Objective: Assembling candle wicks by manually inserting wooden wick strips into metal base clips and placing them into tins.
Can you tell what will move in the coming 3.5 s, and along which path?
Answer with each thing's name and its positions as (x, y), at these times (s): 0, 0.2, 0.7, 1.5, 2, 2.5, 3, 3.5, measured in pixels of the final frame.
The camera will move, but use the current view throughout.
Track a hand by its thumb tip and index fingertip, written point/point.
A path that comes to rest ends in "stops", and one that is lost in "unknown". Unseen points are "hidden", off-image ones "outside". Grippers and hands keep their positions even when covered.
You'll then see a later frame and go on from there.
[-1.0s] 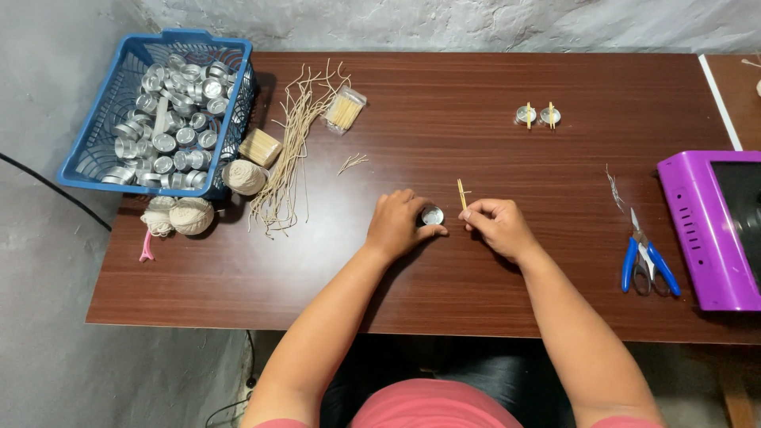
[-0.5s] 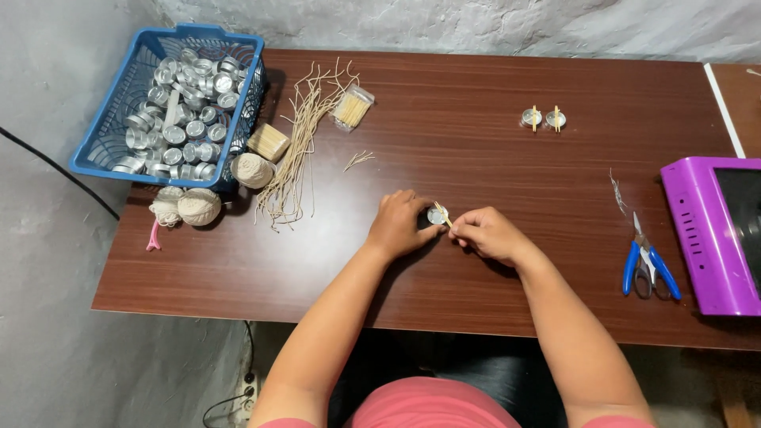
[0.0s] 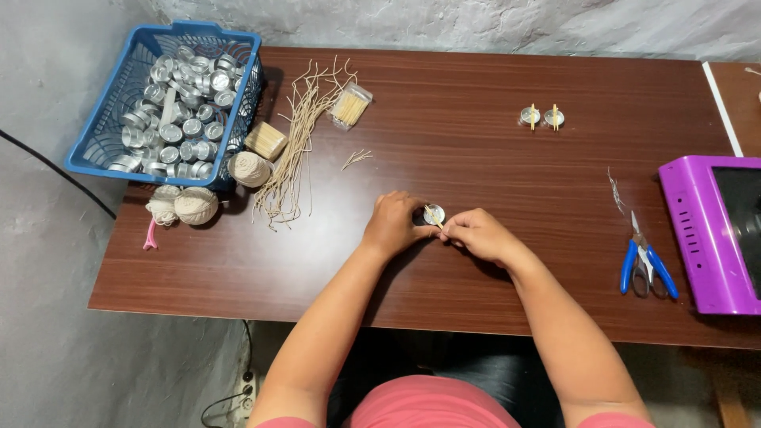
right hand: (446, 233)/(441, 241) (447, 231)/(442, 238) (448, 229)/(443, 235) (457, 229)/(453, 222) (445, 230)/(448, 236) (458, 227)/(458, 229) (455, 226)/(448, 201) (455, 219)/(450, 201)

